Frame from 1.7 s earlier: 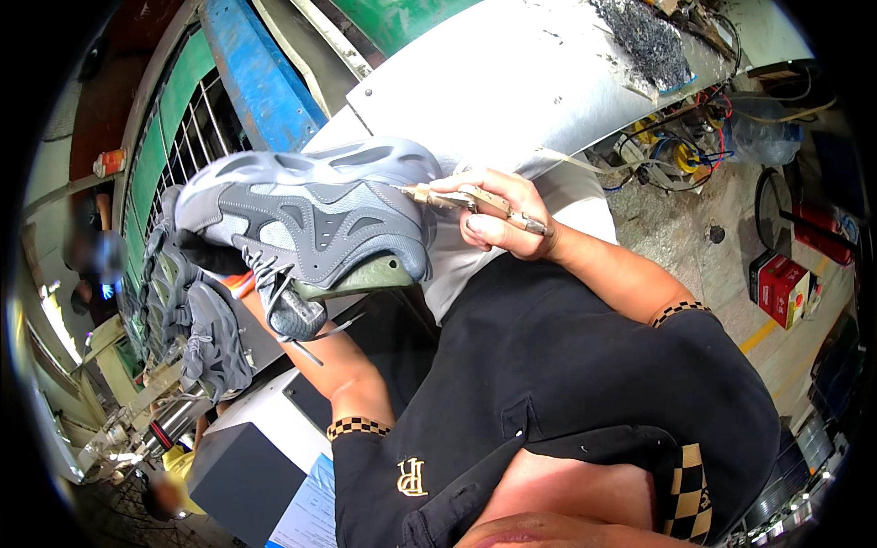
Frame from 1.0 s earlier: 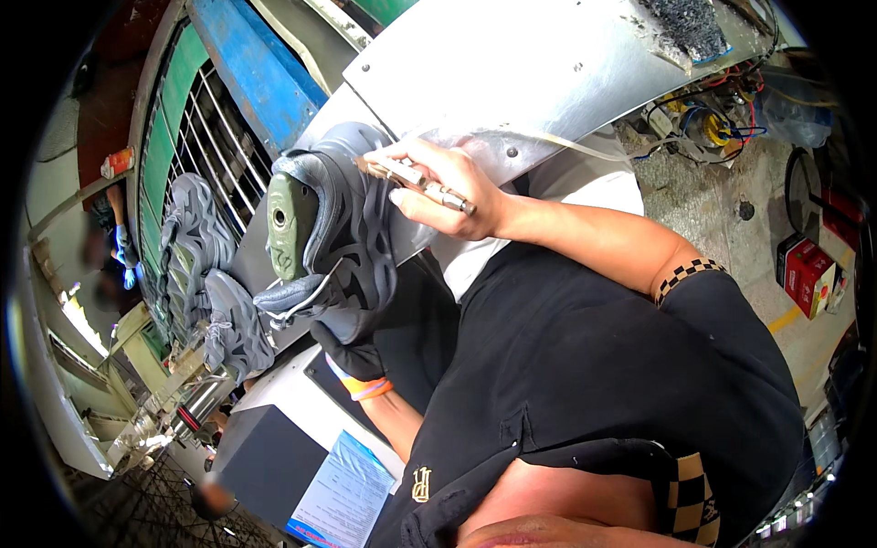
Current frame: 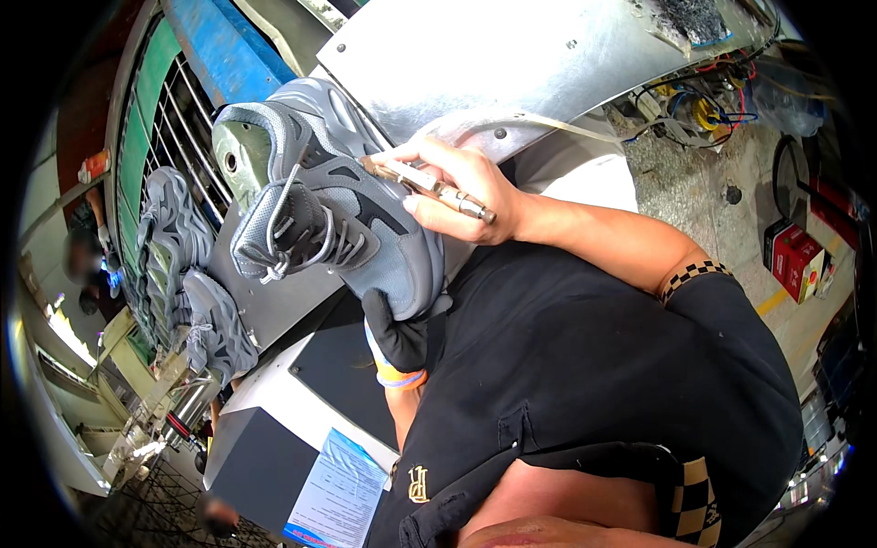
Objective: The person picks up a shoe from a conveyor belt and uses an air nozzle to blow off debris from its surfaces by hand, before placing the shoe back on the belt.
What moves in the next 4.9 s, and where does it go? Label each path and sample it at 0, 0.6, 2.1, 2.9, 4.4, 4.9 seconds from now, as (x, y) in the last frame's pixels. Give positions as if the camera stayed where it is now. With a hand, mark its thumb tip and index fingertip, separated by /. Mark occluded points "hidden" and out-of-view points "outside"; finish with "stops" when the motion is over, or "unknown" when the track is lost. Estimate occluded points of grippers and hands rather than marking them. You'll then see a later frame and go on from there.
metal air nozzle gun: (428, 186) (503, 200) (533, 49) (590, 85) (656, 29) (669, 13)
gray sneaker: (333, 203) (336, 182) (367, 163) (367, 151) hidden hidden
left hand: (370, 291)/(404, 258) (371, 259)/(435, 228) (348, 251)/(259, 175) (315, 240)/(236, 195) unknown
right hand: (418, 203)/(385, 160) (495, 220)/(459, 179) (521, 68)/(495, 14) (563, 93)/(526, 75) (642, 39)/outside (656, 15)/outside

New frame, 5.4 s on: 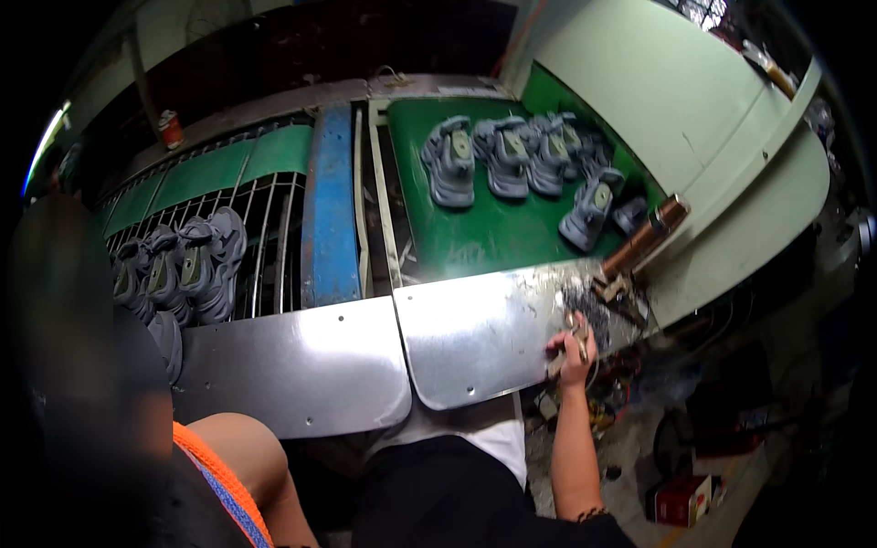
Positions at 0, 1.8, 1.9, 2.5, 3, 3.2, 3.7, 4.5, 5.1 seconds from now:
metal air nozzle gun: (574, 342) (568, 327) (568, 340) (593, 352) (549, 354) (516, 314) (497, 339) (469, 385) (468, 394)
gray sneaker: (212, 263) (336, 316) (345, 331) (389, 355) (435, 347) (434, 346) (415, 319) (372, 324) (370, 328)
left hand: (342, 478)/(345, 406) (343, 364)/(339, 346) (350, 372)/(347, 352) (383, 323)/(368, 263) (410, 300)/(411, 218) (429, 290)/(430, 212) (392, 251)/(394, 192) (315, 202)/(335, 194) (304, 213)/(318, 199)
right hand: (570, 334)/(577, 313) (567, 334)/(574, 313) (565, 332)/(571, 311) (588, 338)/(594, 324) (535, 377)/(520, 318) (500, 337)/(483, 270) (480, 352)/(476, 303) (457, 397)/(454, 358) (456, 403)/(451, 367)

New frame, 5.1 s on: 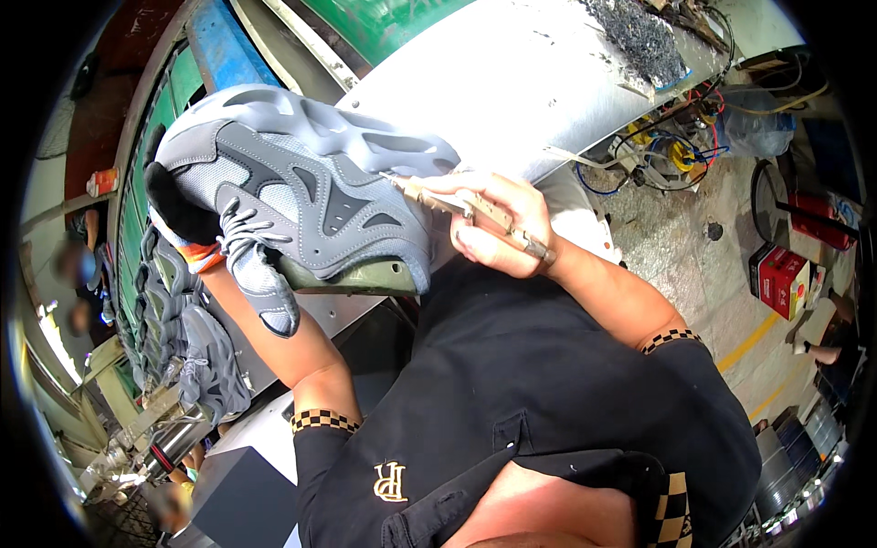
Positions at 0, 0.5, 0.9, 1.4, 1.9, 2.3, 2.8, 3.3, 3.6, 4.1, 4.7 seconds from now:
metal air nozzle gun: (477, 212) (456, 213) (380, 226) (375, 209) (453, 226) (506, 203) (481, 210) (610, 56) (602, 60) (600, 69) (617, 72)
gray sneaker: (308, 192) (306, 219) (292, 258) (302, 256) (298, 249) (311, 247) (311, 237) (317, 242) (350, 223) (406, 122) hidden
left hand: (140, 182)/(160, 137) (208, 273)/(211, 243) (299, 357)/(315, 329) (329, 333)/(367, 302) (342, 305)/(407, 277) (367, 261)/(457, 250) (376, 188)/(446, 163) (264, 338)/(218, 311) (312, 268)/(263, 210) (264, 52)/(259, 40) unknown
right hand: (464, 236)/(430, 183) (442, 230)/(408, 185) (371, 241)/(345, 207) (364, 233)/(341, 218) (442, 247)/(410, 227) (490, 227)/(472, 224) (464, 225)/(450, 168) (591, 53)/(578, 28) (589, 63)/(577, 30) (584, 75)/(579, 34) (607, 84)/(609, 46)

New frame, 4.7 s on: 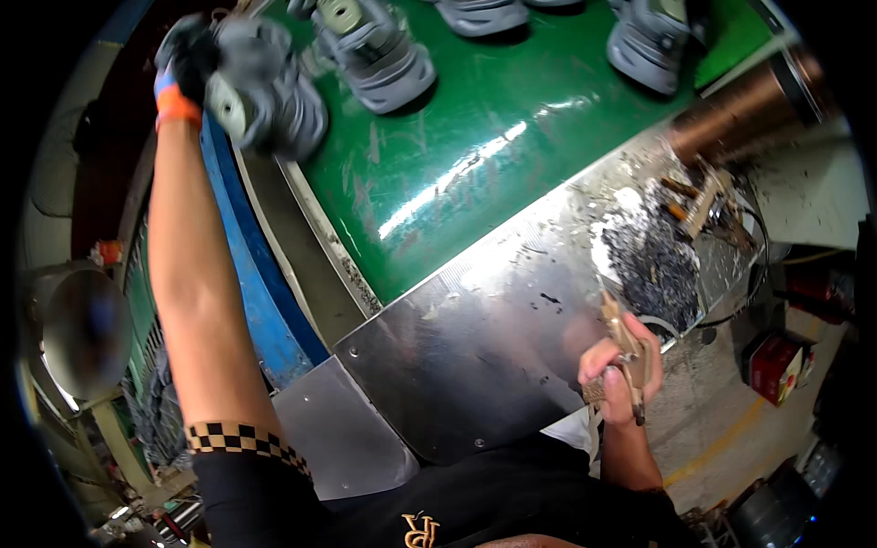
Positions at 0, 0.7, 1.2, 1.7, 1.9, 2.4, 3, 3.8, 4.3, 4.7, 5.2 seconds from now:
metal air nozzle gun: (623, 353) (631, 336) (628, 332) (669, 333) (605, 433) outside (446, 502) (469, 470) (435, 449) (408, 445) (399, 443)
gray sneaker: (260, 89) (204, 414) stops
gray sneaker: (201, 374) (199, 369) (338, 462) outside outside outside (317, 517) (316, 453) (314, 402) (326, 430) (338, 439)
left hand: (191, 43)/(204, 32) (186, 344)/(167, 342) (387, 489)/(372, 469) (306, 540)/outside outside/(196, 519) outside/(196, 488) (207, 461)/(155, 383) (211, 407)/(192, 364) (249, 428)/(243, 406) (310, 492)/(321, 465) (349, 500)/(378, 473)
right hand: (609, 369)/(629, 311) (616, 335)/(634, 271) (615, 337)/(622, 279) (664, 325)/(677, 282) (598, 444)/(593, 392) outside (431, 510)/(400, 478) (456, 484)/(433, 448) (425, 461)/(400, 429) (396, 458)/(376, 424) (387, 457)/(367, 427)

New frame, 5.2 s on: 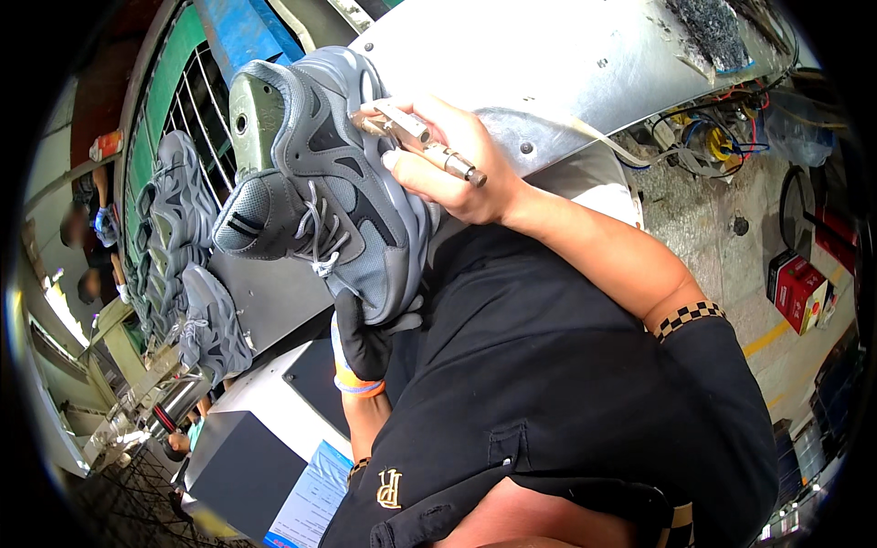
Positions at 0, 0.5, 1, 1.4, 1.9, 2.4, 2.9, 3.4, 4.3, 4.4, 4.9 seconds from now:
metal air nozzle gun: (415, 140) (437, 165) (464, 183) (501, 206) (591, 197) (595, 182) (698, 66) (689, 57) (716, 62) (711, 61) (696, 54)
gray sneaker: (329, 185) (335, 179) (335, 176) (338, 173) (353, 155) (370, 135) (379, 110) outside hidden hidden hidden
gray sneaker: (185, 189) (185, 189) (185, 189) (185, 189) (185, 189) (185, 189) (185, 189) (185, 189) (200, 173) (201, 174) (282, 146)
left hand: (336, 291)/(382, 265) (350, 281)/(405, 264) (351, 274)/(415, 255) (350, 260)/(430, 246) (416, 188)/(513, 201) (460, 105)/(570, 132) (311, 252)/(230, 195) outside (166, 183)/(156, 196) (162, 188)/(154, 196) (331, 216)/(298, 157)
right hand: (394, 159)/(371, 120) (417, 187)/(392, 146) (449, 206)/(417, 162) (489, 233)/(459, 185) (567, 228)/(534, 182) (565, 199)/(569, 135) (676, 62)/(661, 27) (676, 55)/(672, 14) (702, 55)/(706, 22) (700, 52)/(704, 18) (694, 53)/(691, 14)

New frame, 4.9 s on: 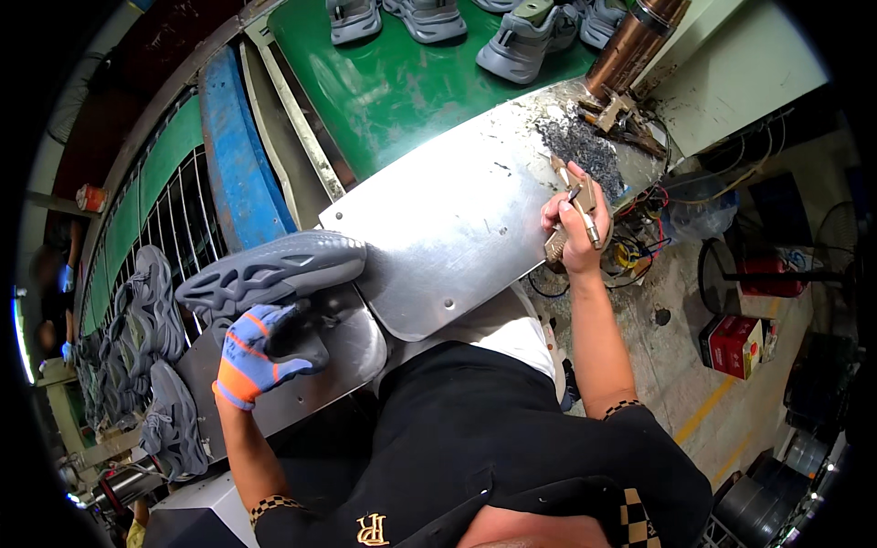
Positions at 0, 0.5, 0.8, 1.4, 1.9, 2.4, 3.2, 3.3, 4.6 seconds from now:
metal air nozzle gun: (575, 203) (615, 230) (544, 271) (309, 236) (403, 255) (427, 289) (444, 311) (438, 308) (390, 305)
gray sneaker: (271, 281) (289, 311) (303, 330) (286, 323) (278, 275) (288, 275) (292, 301) (292, 299) (305, 315)
left hand: (306, 343)/(287, 294) (288, 290)/(234, 235) (217, 334)/(145, 274) (233, 264)/(199, 155) (202, 218)/(190, 149) (195, 210)/(202, 157) (198, 287)/(204, 260) (198, 299)/(204, 273) (316, 405)/(349, 392)
right hand: (572, 204)/(575, 167) (611, 218)/(612, 194) (542, 286)/(524, 232) (297, 291)/(236, 187) (390, 285)/(361, 217) (417, 310)/(389, 259) (437, 328)/(412, 289) (431, 325)/(406, 288) (380, 317)/(365, 282)

